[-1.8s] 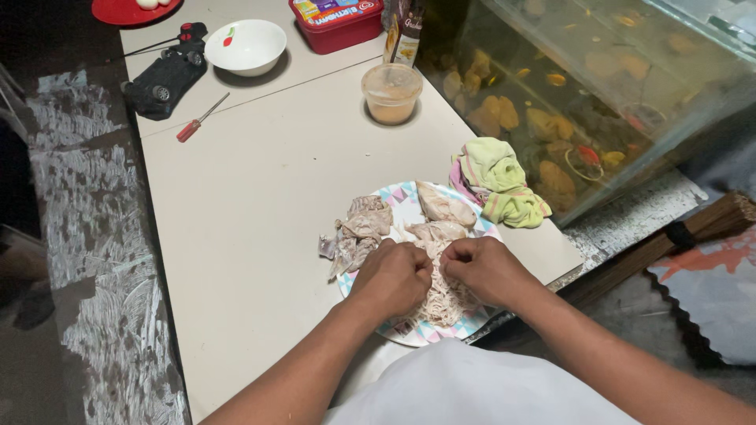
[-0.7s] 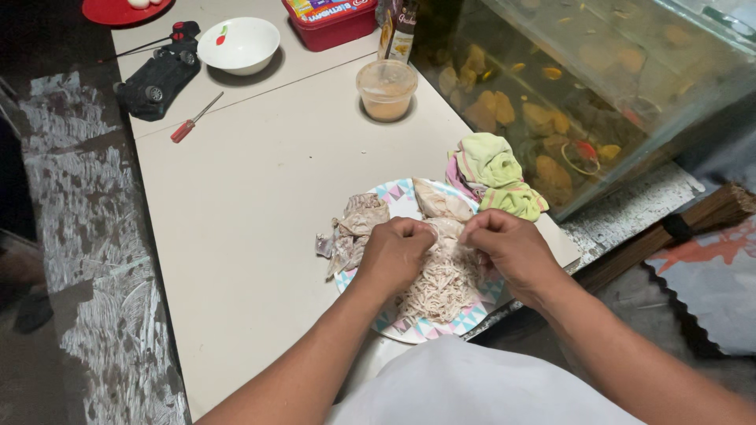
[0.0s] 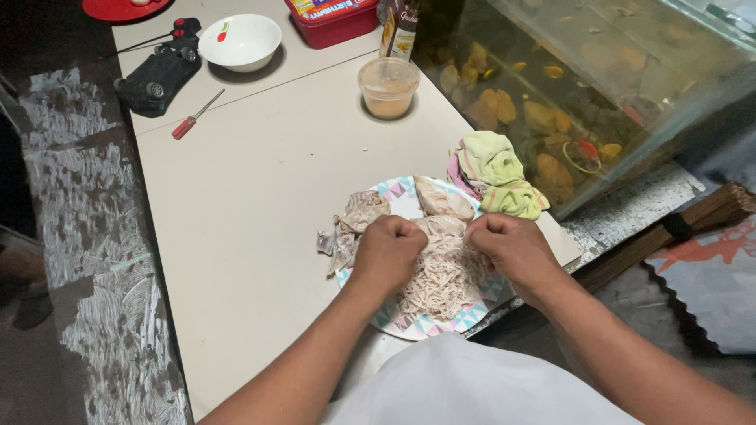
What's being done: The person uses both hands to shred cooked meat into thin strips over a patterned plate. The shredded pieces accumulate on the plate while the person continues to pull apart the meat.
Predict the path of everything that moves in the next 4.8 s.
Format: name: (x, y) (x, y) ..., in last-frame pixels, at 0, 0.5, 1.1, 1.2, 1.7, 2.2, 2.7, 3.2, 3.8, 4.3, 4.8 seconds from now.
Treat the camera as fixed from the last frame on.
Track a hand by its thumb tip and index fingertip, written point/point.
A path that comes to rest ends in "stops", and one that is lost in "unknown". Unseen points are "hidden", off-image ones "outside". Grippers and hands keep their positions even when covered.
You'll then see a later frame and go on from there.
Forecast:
pale cooked chicken piece: (442, 227) (442, 227) (442, 227) (442, 227) (449, 232) (451, 228) (455, 237) (458, 235) (439, 234) (446, 239) (448, 246)
left hand: (420, 237)/(416, 245) (419, 272)/(435, 252) (447, 294)/(448, 258) (446, 298)/(447, 277) (440, 246)/(426, 255) (448, 244)/(438, 252) (449, 245)/(441, 252) (448, 239)/(438, 256) (419, 221)/(425, 214) (443, 228)/(440, 236) (441, 236)/(441, 246)
right hand: (470, 238)/(468, 243) (460, 263)/(451, 254) (456, 253)/(462, 251) (456, 253)/(460, 247) (472, 227)/(474, 229) (462, 233)/(456, 237) (463, 240)/(457, 232) (475, 232)/(479, 231) (459, 242)/(458, 227) (455, 229)/(453, 225) (450, 233)/(450, 224)

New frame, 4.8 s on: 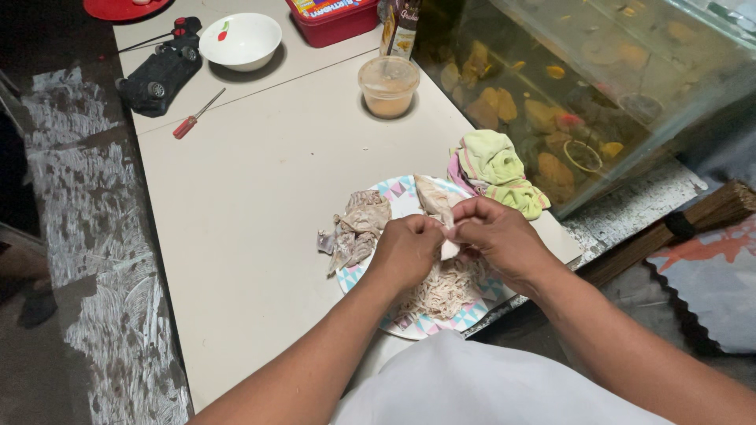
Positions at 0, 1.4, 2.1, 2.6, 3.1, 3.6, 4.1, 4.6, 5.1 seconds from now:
pale cooked chicken piece: (449, 241) (456, 236) (453, 235) (467, 233) (448, 242) (462, 234) (455, 236) stops
left hand: (443, 232)/(442, 242) (443, 228)/(444, 233) (441, 229)/(442, 238) (424, 222)/(423, 231) (437, 229)/(431, 240) (425, 225)/(422, 223) (440, 229)/(434, 235) (436, 225)/(440, 227) (440, 229)/(431, 236)
right hand: (452, 229)/(451, 220) (461, 232)/(459, 238) (455, 229)/(454, 237) (468, 221)/(465, 226) (455, 233)/(451, 240) (464, 227)/(460, 234) (461, 230)/(457, 238) stops

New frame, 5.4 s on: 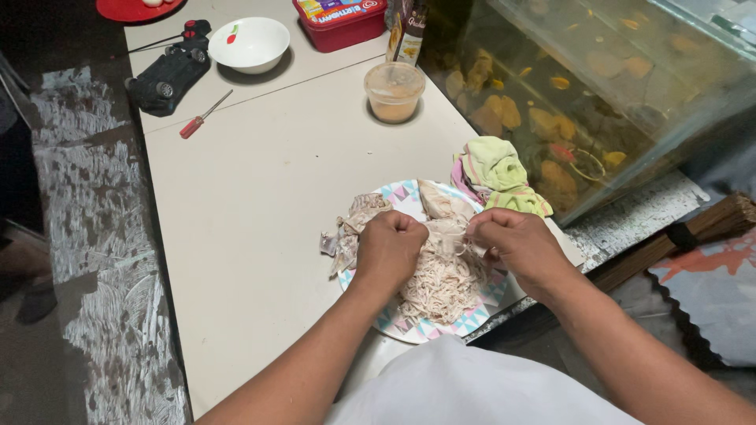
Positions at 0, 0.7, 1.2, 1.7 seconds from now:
left hand: (417, 232)/(415, 239) (429, 225)/(426, 234) (439, 228)/(432, 231) (447, 234)/(440, 239)

